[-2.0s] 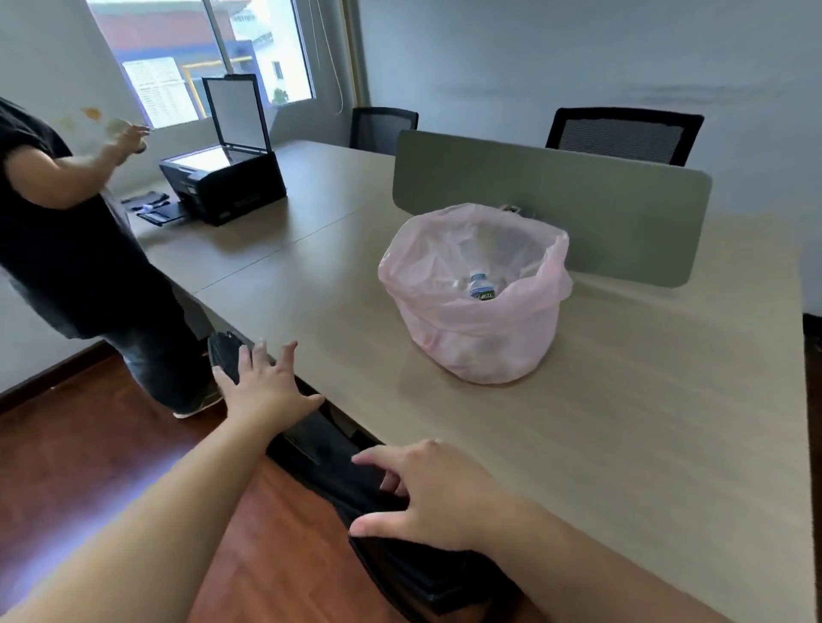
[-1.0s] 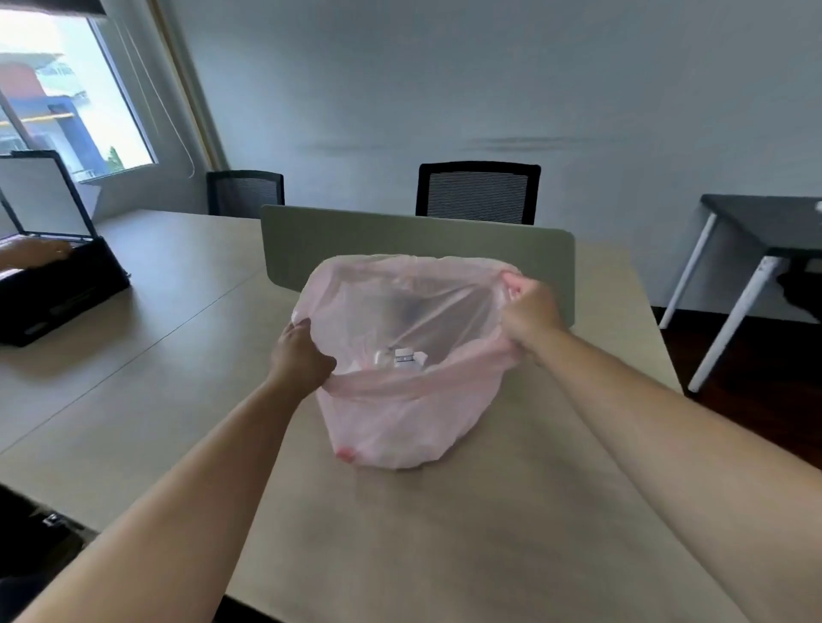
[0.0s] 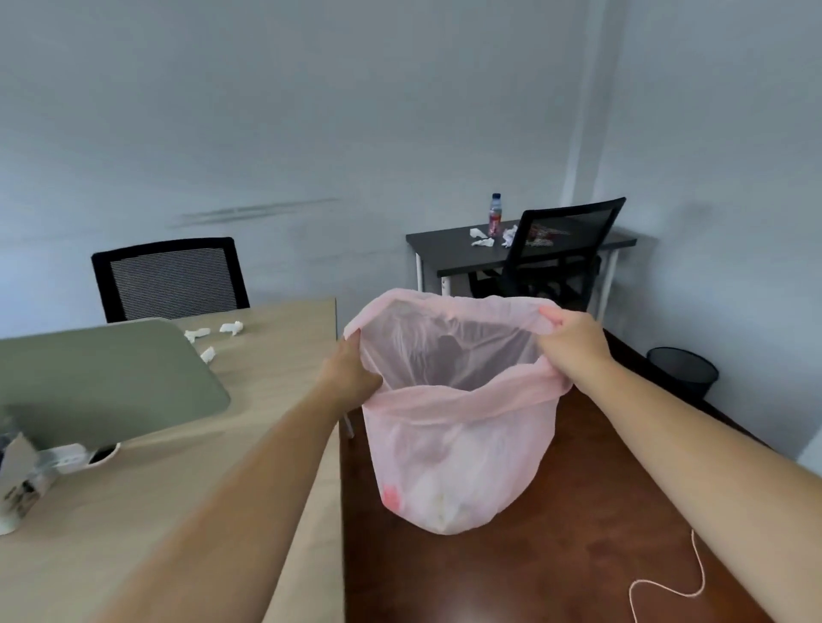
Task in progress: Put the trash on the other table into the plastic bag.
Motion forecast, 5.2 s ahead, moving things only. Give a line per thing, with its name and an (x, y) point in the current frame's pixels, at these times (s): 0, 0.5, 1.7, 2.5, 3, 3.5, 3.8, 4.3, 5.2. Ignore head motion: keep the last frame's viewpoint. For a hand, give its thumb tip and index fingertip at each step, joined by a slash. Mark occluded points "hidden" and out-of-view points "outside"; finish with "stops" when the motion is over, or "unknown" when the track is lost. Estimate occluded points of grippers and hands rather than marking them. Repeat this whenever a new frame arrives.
pink plastic bag: (456, 409) (477, 359) (256, 319) (249, 395) stops
left hand: (370, 374)/(357, 324) (415, 338)/(398, 303) (221, 294)/(195, 279) (215, 294)/(190, 289) (180, 330)/(154, 331) (172, 365)/(176, 372) (166, 348)/(162, 354) (175, 353)/(174, 361) (221, 316)/(224, 331)
right hand: (547, 336)/(539, 304) (550, 297)/(535, 269) (298, 248)/(283, 241) (261, 283)/(258, 282) (227, 309)/(212, 312) (226, 332)/(225, 338) (186, 316)/(177, 319) (195, 327)/(206, 320) (229, 298)/(237, 318)

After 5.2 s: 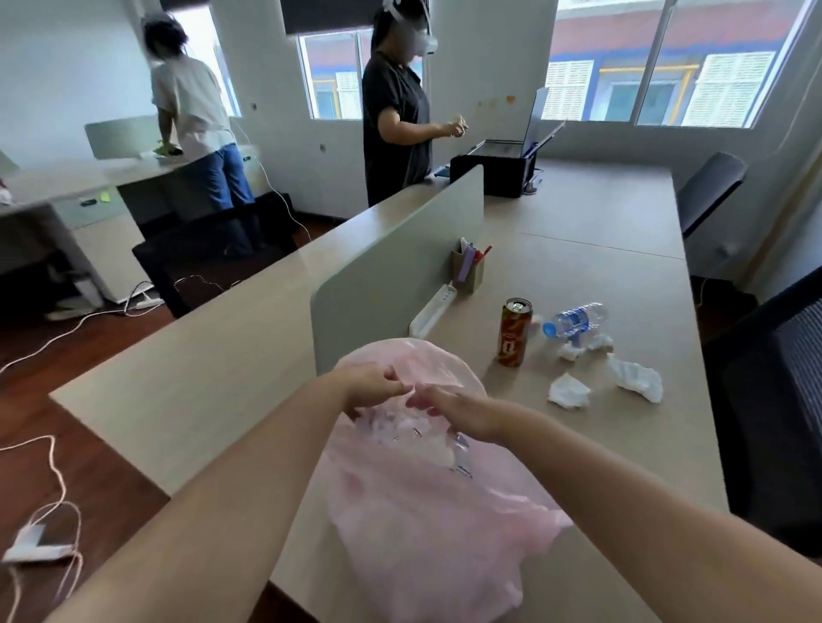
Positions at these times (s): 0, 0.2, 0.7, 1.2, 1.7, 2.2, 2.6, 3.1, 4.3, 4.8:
orange drink can: (514, 333) (514, 333) (514, 333) (514, 333) (514, 333) (514, 333) (514, 333) (514, 333) (481, 276) (388, 379)
pointed crumpled white tissue: (515, 426) (515, 426) (515, 426) (523, 431) (512, 351) hidden hidden hidden hidden hidden
squarish crumpled white tissue: (569, 392) (569, 392) (569, 392) (567, 404) (569, 356) hidden hidden hidden hidden hidden
large crumpled white tissue: (637, 379) (637, 379) (637, 379) (637, 379) (637, 379) (637, 379) (637, 379) (637, 379) (532, 320) hidden
left hand: (412, 383)/(400, 393) (405, 352)/(411, 367) (531, 391)/(537, 372) (507, 426)/(507, 426) (504, 348)/(509, 347) (402, 400)/(401, 386) (452, 331)/(452, 331) (529, 322)/(525, 275) (483, 242)/(455, 243) (385, 341)/(360, 346)
right hand: (413, 382)/(404, 408) (459, 323)/(440, 346) (588, 372)/(581, 364) (572, 414)/(565, 412) (581, 368)/(575, 366) (452, 412)/(437, 408) (531, 332)/(510, 328) (634, 350)/(631, 331) (533, 328)/(528, 335) (438, 408)/(442, 367)

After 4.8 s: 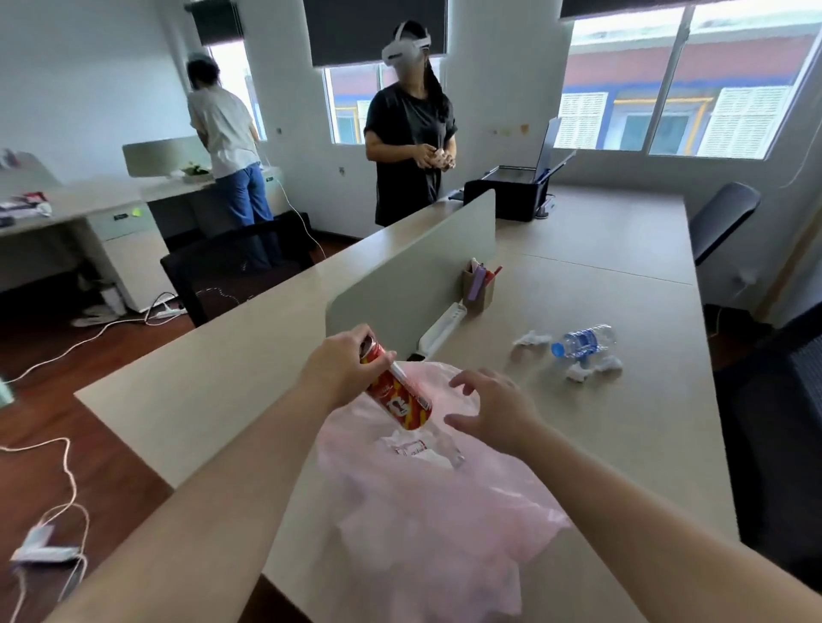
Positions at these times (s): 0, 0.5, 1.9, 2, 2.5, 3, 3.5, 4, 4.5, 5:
pink plastic bag: (430, 495) (436, 482) hidden hidden hidden hidden (450, 486) stops
orange drink can: (396, 388) (453, 418) hidden hidden hidden hidden (480, 440) stops
clear water bottle with blue cap and label: (583, 343) (583, 343) (583, 343) (583, 343) (583, 343) (584, 331) (555, 296) (426, 398) (425, 412) (425, 412)
small crumpled white tissue: (579, 371) (579, 371) (579, 371) (581, 372) (624, 403) (624, 409) hidden hidden hidden hidden
small thin white tissue: (532, 340) (532, 340) (532, 340) (541, 341) (570, 315) (566, 319) (529, 283) (418, 368) hidden hidden
left hand: (394, 351)/(370, 355) (443, 444)/(423, 407) (538, 357)/(542, 332) (537, 354)/(538, 340) (585, 307)/(564, 316) (587, 344)/(555, 326) (560, 314)/(519, 295) (438, 424)/(406, 399) (417, 409)/(411, 381) (383, 432)/(375, 431)
right hand: (443, 418)/(448, 379) (536, 359)/(521, 358) (565, 363)/(624, 349) (567, 364)/(617, 354) (617, 383)/(617, 392) (623, 392)/(626, 408) (614, 309)/(620, 334) (478, 394)/(473, 394) (500, 412)/(510, 400) (582, 419)/(566, 395)

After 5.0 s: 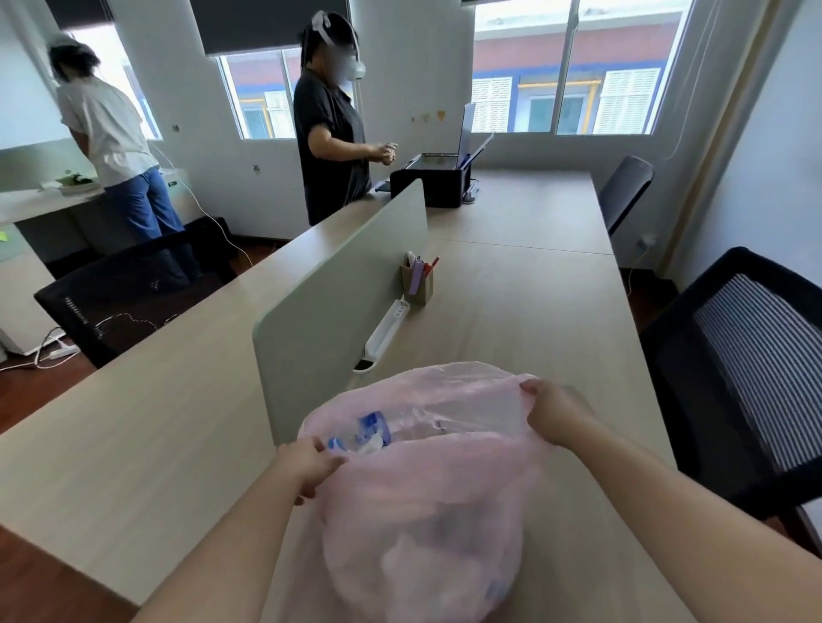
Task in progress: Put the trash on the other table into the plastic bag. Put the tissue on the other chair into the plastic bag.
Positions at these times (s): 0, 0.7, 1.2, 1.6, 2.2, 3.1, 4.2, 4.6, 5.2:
pink plastic bag: (424, 488) (492, 375) (505, 383) (498, 366) stops
black mesh office chair: (745, 372) (745, 372) (745, 372) (745, 372) (707, 381) outside outside stops
long crumpled white tissue: hidden hidden hidden hidden hidden hidden outside (811, 525) (809, 571)
curled white tissue: hidden hidden hidden hidden hidden hidden outside outside (754, 496)
left hand: (340, 457)/(331, 456) (418, 370)/(407, 303) (433, 342)/(430, 301) (521, 297)/(504, 271) outside outside outside (810, 557)/(793, 521) (807, 605)/(813, 602)
right hand: (540, 408)/(521, 384) (600, 331)/(594, 289) (627, 351)/(628, 305) (769, 314)/(775, 300) outside outside outside outside (759, 493)/(745, 491)

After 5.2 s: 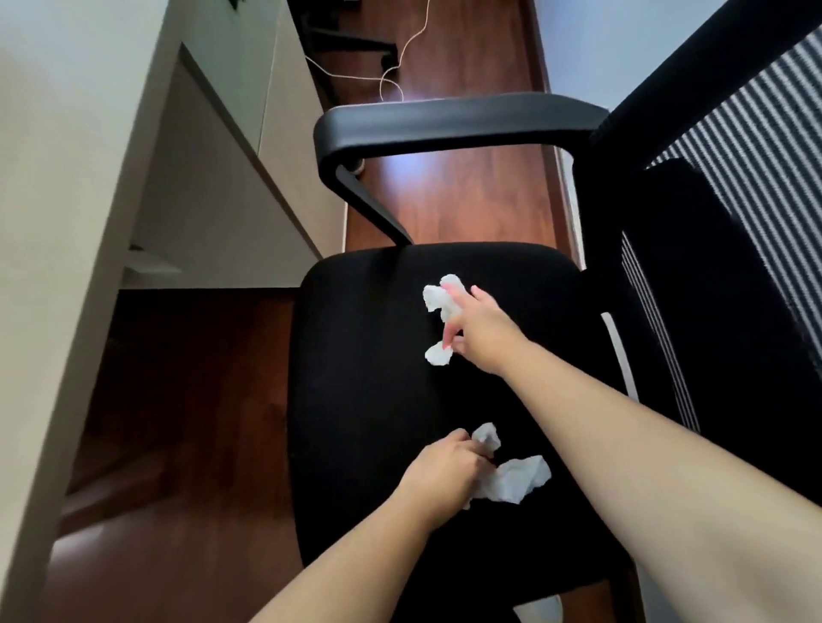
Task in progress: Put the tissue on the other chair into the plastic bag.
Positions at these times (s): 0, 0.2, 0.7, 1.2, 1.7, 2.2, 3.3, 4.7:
black mesh office chair: (732, 244) (732, 244) (732, 244) (732, 244) (732, 244) (732, 244) (732, 244) (685, 228)
long crumpled white tissue: (485, 437) (446, 444) hidden hidden hidden hidden hidden hidden
wide crumpled white tissue: (512, 479) (481, 487) outside hidden hidden hidden hidden hidden
curled white tissue: (439, 353) (466, 360) (594, 518) hidden hidden hidden hidden hidden
crumpled white tissue: (443, 297) (465, 330) (513, 332) hidden hidden hidden hidden hidden
left hand: (465, 488)/(479, 474) (445, 486)/(455, 474) (376, 475)/(351, 525) unknown
right hand: (453, 342)/(439, 339) (479, 347)/(461, 343) (495, 403)/(558, 419) unknown

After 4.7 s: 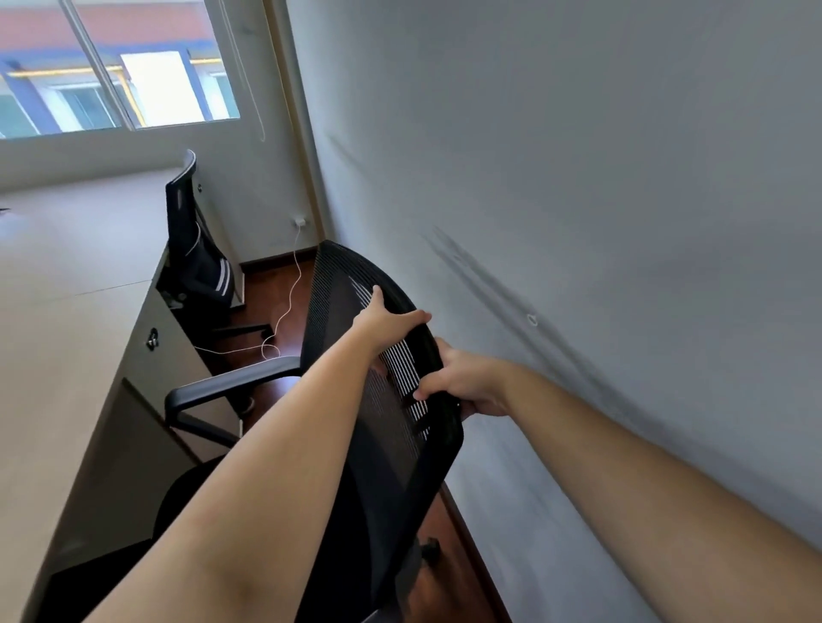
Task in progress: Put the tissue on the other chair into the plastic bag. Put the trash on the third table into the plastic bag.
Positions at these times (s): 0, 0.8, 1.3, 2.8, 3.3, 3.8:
black mesh office chair: (379, 385) (197, 427) (93, 439) (54, 426) stops
left hand: (432, 313)/(371, 285) (232, 369)/(199, 328) (111, 400)/(88, 356) outside outside unknown
right hand: (417, 396)/(410, 349) (177, 474)/(184, 400) (5, 523)/(62, 426) outside outside outside

